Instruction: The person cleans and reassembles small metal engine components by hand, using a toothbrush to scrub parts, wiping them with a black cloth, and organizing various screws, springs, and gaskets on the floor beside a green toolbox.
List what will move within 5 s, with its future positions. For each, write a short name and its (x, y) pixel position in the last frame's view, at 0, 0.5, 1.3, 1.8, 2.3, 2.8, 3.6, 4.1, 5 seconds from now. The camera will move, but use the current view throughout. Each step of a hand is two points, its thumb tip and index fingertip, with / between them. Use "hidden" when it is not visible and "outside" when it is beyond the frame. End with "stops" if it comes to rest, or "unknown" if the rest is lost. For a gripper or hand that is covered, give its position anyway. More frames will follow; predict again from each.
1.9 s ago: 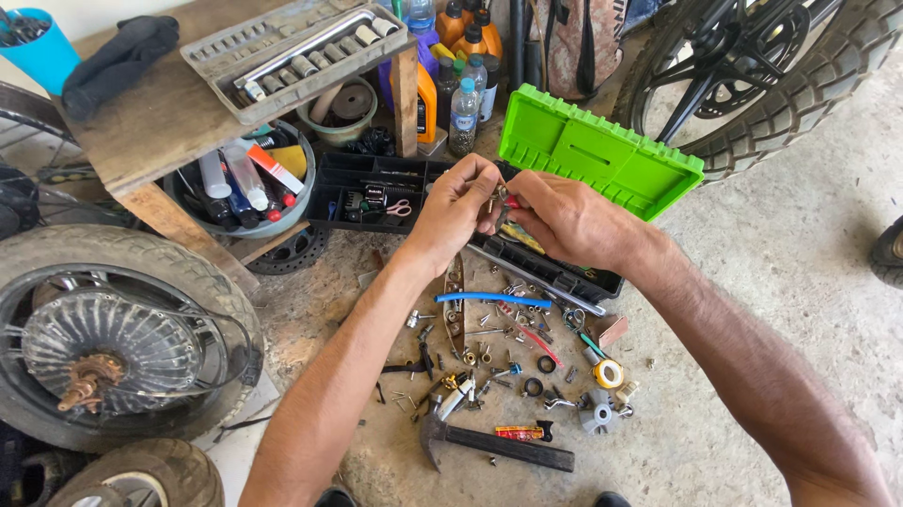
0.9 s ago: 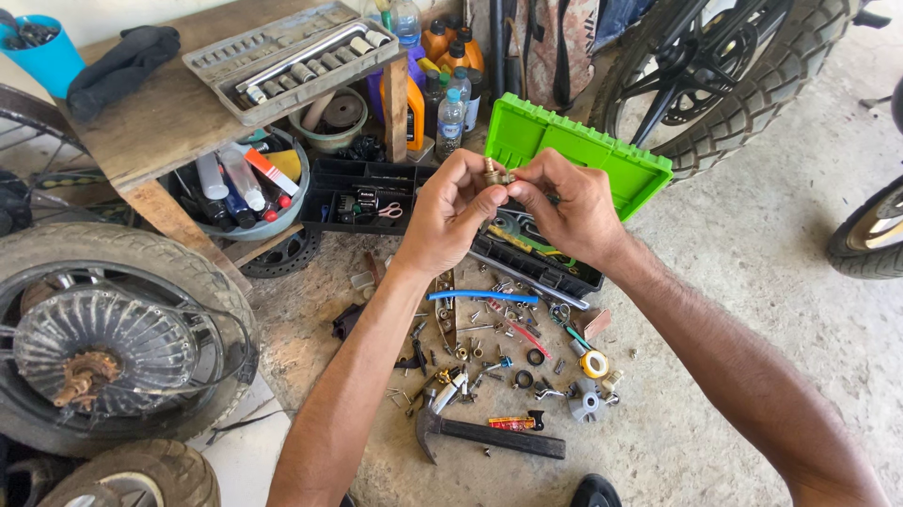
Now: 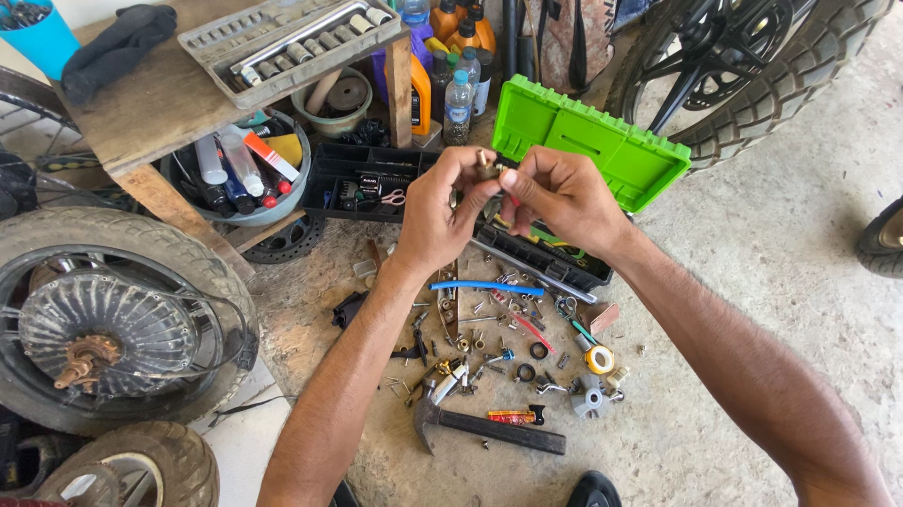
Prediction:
brass valve with red lever: (488, 169) (455, 178) (453, 197) (451, 197) (445, 190) (443, 175) (446, 164) (430, 156) (427, 154)
red and white toothbrush: (528, 325) (528, 325) (506, 322) (497, 321) (503, 261) (467, 181) (494, 184) (459, 204) (498, 190)
left hand: (496, 180)/(486, 156) (459, 181)/(460, 165) (457, 198)/(460, 180) (454, 197)/(456, 179) (447, 193)/(450, 170) (441, 182)/(446, 163) (446, 176)/(445, 154) (435, 168)/(428, 149) (429, 164)/(427, 141)
right hand: (509, 177)/(517, 196) (512, 263)/(522, 264) (520, 323)/(520, 312) (511, 334)/(510, 314) (501, 253)/(505, 252) (489, 194)/(470, 186) (516, 194)/(496, 203) (478, 212)/(467, 217) (515, 196)/(491, 216)

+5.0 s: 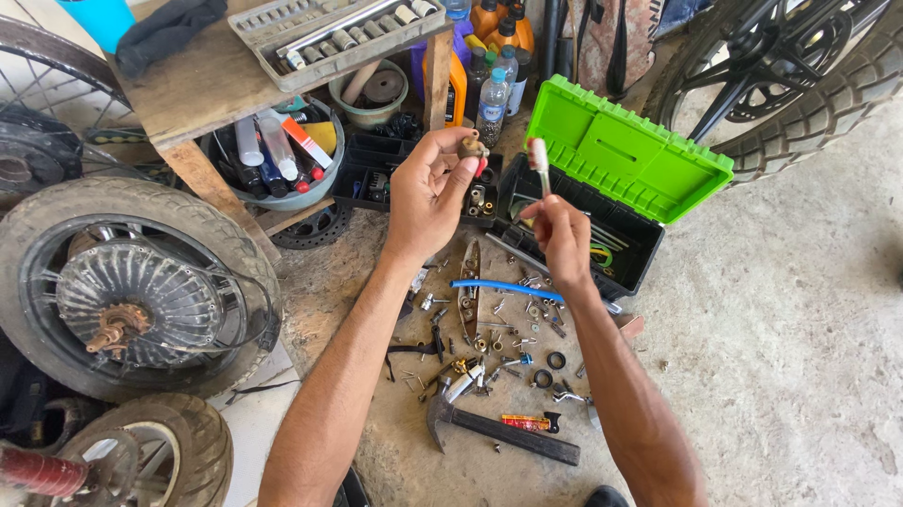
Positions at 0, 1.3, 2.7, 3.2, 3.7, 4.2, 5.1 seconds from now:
brass valve with red lever: (474, 149) (517, 168) (489, 147) (525, 175) (525, 188) (514, 188) (501, 160)
red and white toothbrush: (546, 190) (587, 159) (543, 175) (593, 156) (596, 172) (587, 179) (549, 174)
left hand: (475, 159)/(475, 137) (515, 185)/(516, 163) (488, 160)/(484, 142) (511, 185)/(523, 158) (521, 200)/(523, 167) (522, 193)/(514, 174) (505, 176)/(509, 158)
right hand: (553, 198)/(526, 217) (548, 179)/(534, 180) (544, 181)/(530, 201) (596, 159)/(549, 200) (543, 201)/(535, 217) (532, 216)/(528, 224) (555, 187)/(528, 179)

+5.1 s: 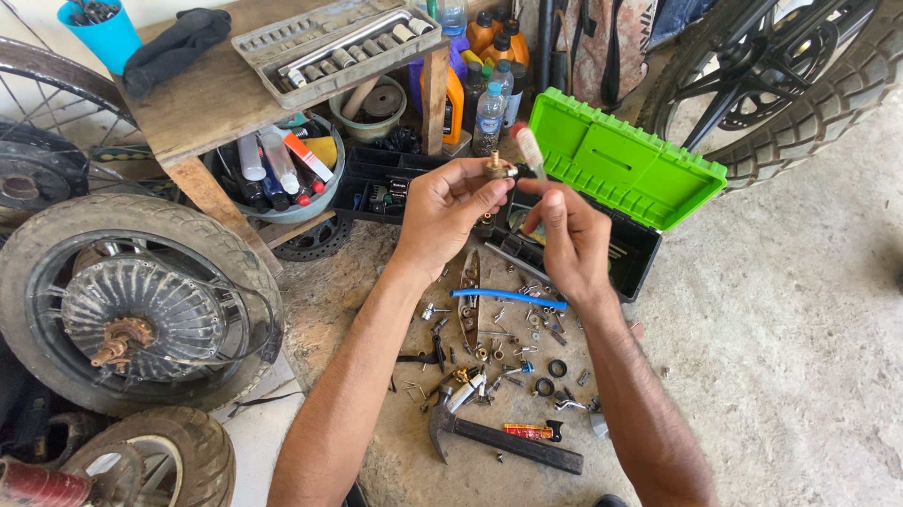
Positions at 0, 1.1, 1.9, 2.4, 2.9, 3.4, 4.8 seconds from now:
brass valve with red lever: (498, 169) (475, 155) (486, 165) (473, 175) (482, 172) (509, 188) (525, 200)
red and white toothbrush: (543, 180) (530, 204) (519, 261) (520, 333) (531, 340) stops
left hand: (502, 184)/(506, 167) (482, 170)/(477, 148) (488, 182)/(485, 161) (477, 190)/(473, 167) (484, 188)/(484, 167) (512, 203)/(513, 192) (536, 226)/(524, 194)
right hand: (551, 193)/(525, 186) (537, 204)/(516, 226) (522, 267)/(522, 266) (527, 341)/(524, 328) (517, 212)/(521, 193) (518, 199)/(523, 193) (550, 192)/(543, 215)

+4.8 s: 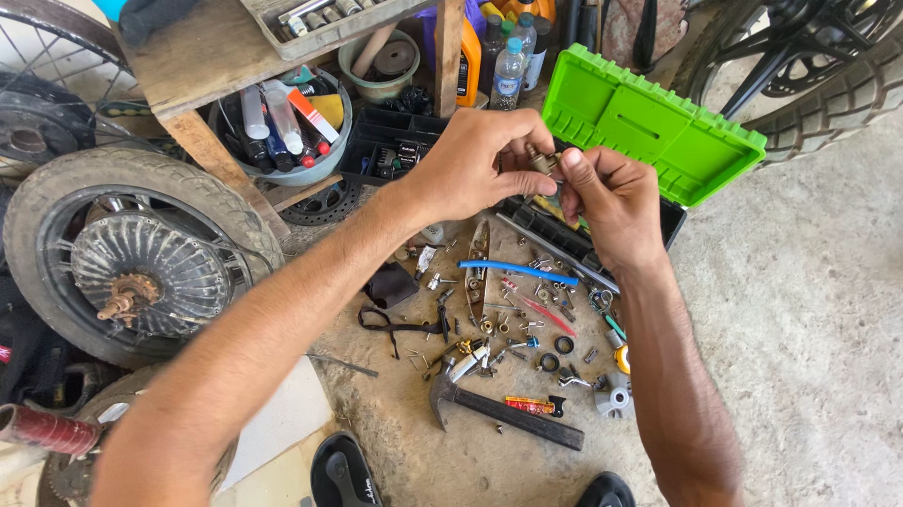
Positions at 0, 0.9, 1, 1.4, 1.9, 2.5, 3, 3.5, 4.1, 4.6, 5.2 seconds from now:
brass valve with red lever: (542, 162) (440, 190) (428, 192) (381, 177) (376, 167) (375, 179) (355, 167) stops
left hand: (553, 191)/(541, 155) (434, 207)/(438, 178) (430, 207)/(429, 177) (388, 187)/(374, 173) (383, 171)/(369, 169) (385, 182)/(369, 178) (385, 179)/(374, 170) (424, 166)/(419, 155) (501, 241)/(501, 227) (499, 328)/(505, 319) (504, 327)/(499, 314)
right hand: (571, 154)/(562, 180) (455, 179)/(452, 193) (447, 186)/(443, 191) (432, 192)/(433, 184) (435, 200)/(436, 195) (431, 201)/(435, 197) (449, 204)/(451, 200) (496, 202)/(495, 197) (569, 248)/(574, 247) (552, 305)/(557, 302) (541, 321)/(541, 310)

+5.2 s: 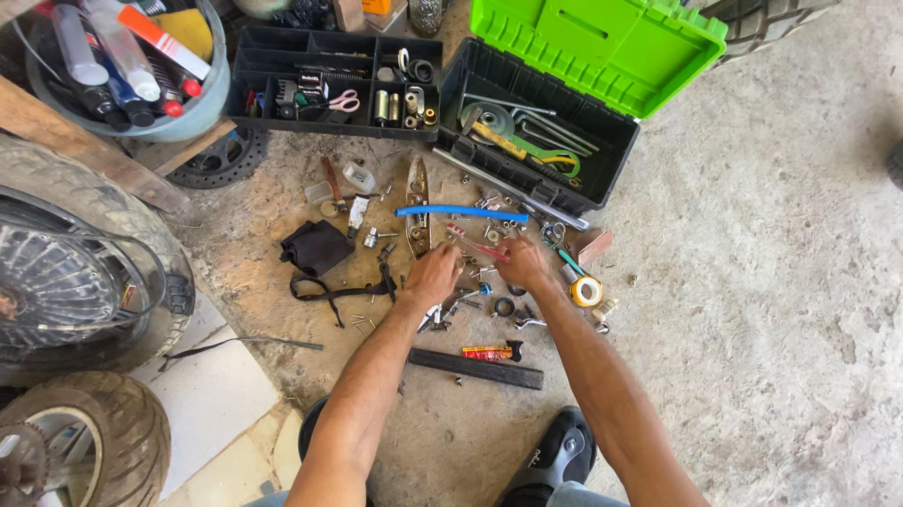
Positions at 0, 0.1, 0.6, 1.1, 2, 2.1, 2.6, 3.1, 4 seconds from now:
red and white toothbrush: (484, 248) (485, 251) (488, 220) (457, 165) (440, 156) (444, 170) (469, 110) (464, 165) (472, 153)
small brass fitting: (459, 263) (455, 249) (426, 193) (397, 140) (387, 127) (382, 119) (386, 95) (397, 113) (360, 111)
left hand: (459, 271)/(453, 257) (459, 254)/(454, 241) (434, 200)/(431, 180) (412, 153)/(410, 126) (395, 128)/(400, 97) (390, 121)/(398, 96) (401, 97)/(405, 71) (418, 117)/(403, 67) (391, 117)/(380, 86)
right hand: (498, 260)/(498, 248) (500, 263)/(498, 248) (495, 239)/(501, 229) (483, 167)/(455, 213) (466, 156)/(443, 201) (468, 170)/(442, 214) (504, 119)/(476, 176) (491, 159)/(463, 205) (503, 148)/(481, 193)

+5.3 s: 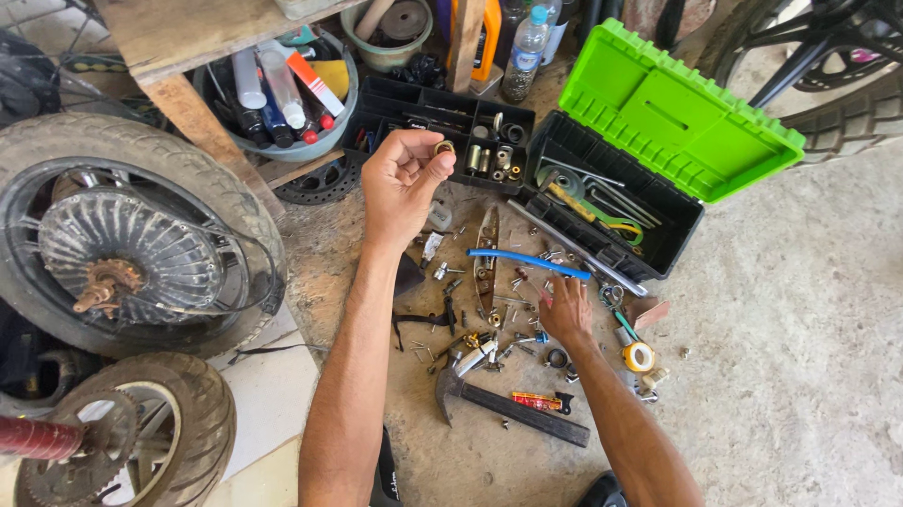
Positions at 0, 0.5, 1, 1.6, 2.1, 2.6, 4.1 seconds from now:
small brass fitting: (444, 149) (382, 174) (383, 175) (475, 170) hidden hidden (515, 170)
black cloth: (406, 275) (406, 275) (379, 253) (505, 202) (675, 235) (696, 255) (556, 269)
left hand: (450, 158)/(441, 142) (387, 176)/(376, 170) (387, 178)/(376, 171) (478, 178)/(469, 157) (561, 189)/(568, 176) (569, 188)/(567, 180) (523, 183)/(513, 156)
right hand: (543, 303)/(551, 279) (431, 296)/(409, 266) (420, 273)/(410, 257) (509, 202)/(505, 180) (573, 210)/(594, 177) (577, 229)/(593, 208) (532, 258)/(537, 245)

